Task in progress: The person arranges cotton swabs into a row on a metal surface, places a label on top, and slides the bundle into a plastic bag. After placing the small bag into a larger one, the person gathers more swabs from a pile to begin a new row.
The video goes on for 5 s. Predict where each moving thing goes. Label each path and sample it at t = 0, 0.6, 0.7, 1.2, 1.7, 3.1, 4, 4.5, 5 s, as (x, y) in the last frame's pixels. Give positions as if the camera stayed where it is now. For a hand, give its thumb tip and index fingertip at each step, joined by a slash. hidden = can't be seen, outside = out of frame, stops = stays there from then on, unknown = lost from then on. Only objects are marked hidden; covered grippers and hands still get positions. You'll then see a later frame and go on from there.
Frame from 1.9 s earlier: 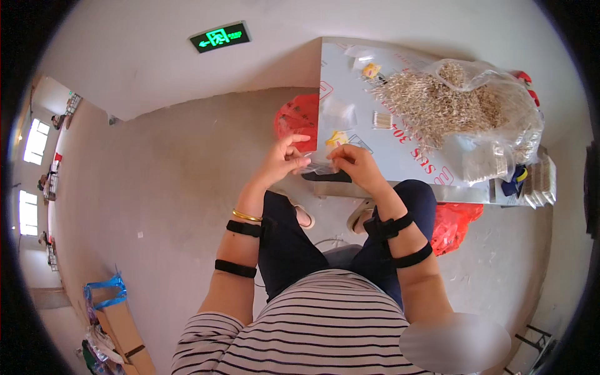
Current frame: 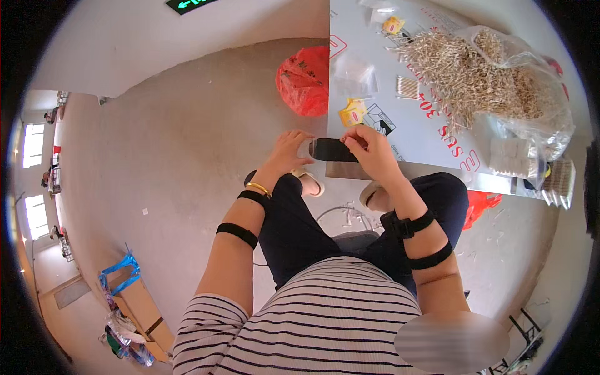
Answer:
small clear plastic bag: (311, 148) (323, 149) (325, 149) (315, 149) stops
left hand: (310, 162)/(313, 136) (333, 163)/(334, 131) (342, 161)/(340, 128) (391, 143)/(389, 119) (395, 116)/(391, 91) stops
right hand: (347, 140)/(346, 139) (375, 126)/(373, 124) (383, 129)/(381, 125) (397, 147)/(401, 135) (411, 115)/(407, 99) (411, 103)/(406, 93) (411, 93)/(405, 87) stops

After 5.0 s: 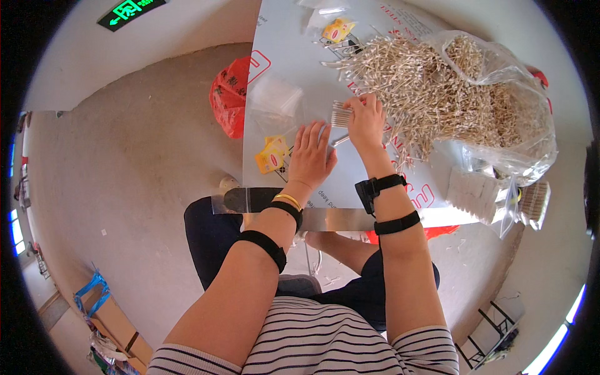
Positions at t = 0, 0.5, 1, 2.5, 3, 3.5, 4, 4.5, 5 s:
row of cotton swabs: (343, 114) (343, 118) (342, 118) (343, 128) (339, 129) (326, 162) (273, 191) stops
left hand: (333, 150)/(328, 124) (333, 150)/(328, 125) (333, 150)/(328, 125) (326, 148)/(327, 125) (322, 148)/(324, 123) (243, 220)/(237, 200) (249, 188)/(249, 174) (271, 156)/(262, 147) (268, 145)/(261, 142)
right hand: (353, 114)/(347, 107) (354, 111)/(349, 105) (354, 110)/(349, 107) (336, 138)/(354, 112) (331, 138)/(349, 112) (317, 169)/(333, 140) (266, 196)/(282, 168) stops

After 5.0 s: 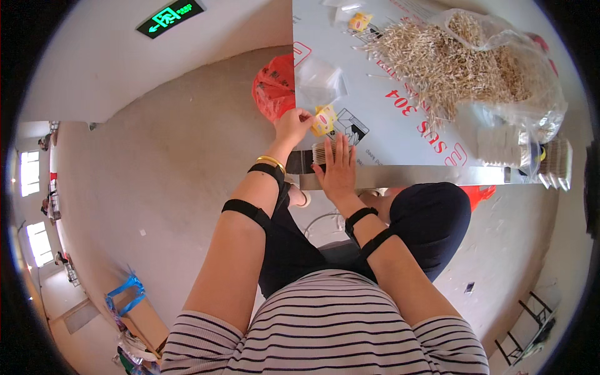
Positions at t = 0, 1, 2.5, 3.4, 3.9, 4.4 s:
yellow paper label: (318, 123) (307, 128) (318, 153) (314, 154) stops
left hand: (315, 119)/(308, 118) (302, 126)/(298, 123) (293, 170)/(297, 144) (300, 174)/(302, 147) stops
right hand: (314, 165)/(329, 137) (313, 165)/(327, 137) (312, 167)/(324, 139) (310, 170)/(321, 141) stops

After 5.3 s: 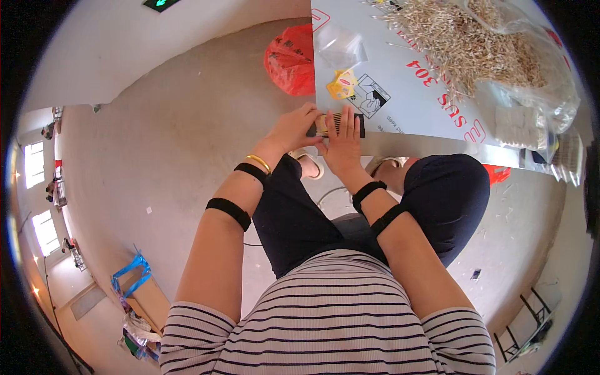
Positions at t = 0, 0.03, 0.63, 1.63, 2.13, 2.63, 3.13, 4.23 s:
row of cotton swabs: (331, 124) (330, 125) (315, 126) stops
left hand: (317, 138)/(319, 114) (317, 138)/(320, 115) (281, 117)/(295, 120) (306, 125)/(312, 131) (303, 126)/(315, 131) (306, 122)/(314, 121) (312, 117)/(319, 114) (307, 128)/(312, 129)
right hand: (316, 140)/(331, 110) (313, 142)/(329, 111) (305, 142)/(324, 111) (330, 141)/(343, 112) (334, 140)/(343, 113) (326, 144)/(336, 114) (323, 145)/(332, 113) (328, 127)/(332, 103)

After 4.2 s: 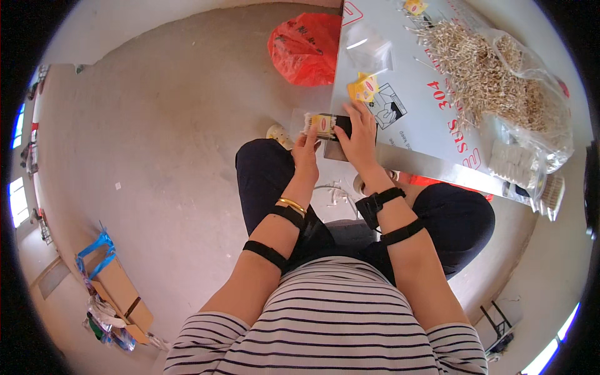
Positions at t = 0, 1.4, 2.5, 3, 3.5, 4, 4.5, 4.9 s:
left hand: (312, 125)/(315, 126) (342, 151)/(332, 114) (290, 107)/(293, 122) (302, 108)/(304, 124) (294, 115)/(302, 119) (316, 121)/(318, 118) (321, 121)/(320, 118) (322, 122)/(320, 121)
right hand: (337, 128)/(347, 105) (351, 141)/(352, 122) (327, 146)/(342, 115) (319, 150)/(339, 116) (329, 148)/(348, 118) (347, 130)/(343, 119) (341, 129)/(334, 118) (351, 130)/(343, 120)

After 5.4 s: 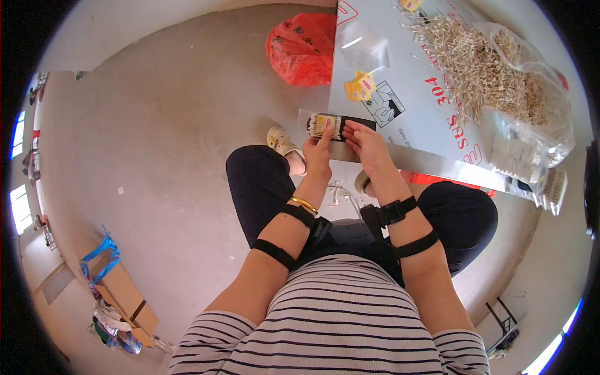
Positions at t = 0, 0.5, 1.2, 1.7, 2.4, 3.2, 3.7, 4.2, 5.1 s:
left hand: (330, 126)/(327, 123) (322, 126)/(320, 124) (305, 125)/(309, 128) (309, 123)/(310, 125) (301, 109)/(307, 119) (304, 108)/(309, 127) (303, 109)/(309, 126) (302, 108)/(310, 122) (327, 140)/(329, 115)
right hand: (354, 132)/(345, 121) (355, 125)/(347, 116) (350, 136)/(341, 127) (349, 133)/(341, 125) (349, 127)/(341, 117) (348, 131)/(339, 122) (351, 126)/(342, 117) (345, 122)/(337, 115) (351, 123)/(341, 117)

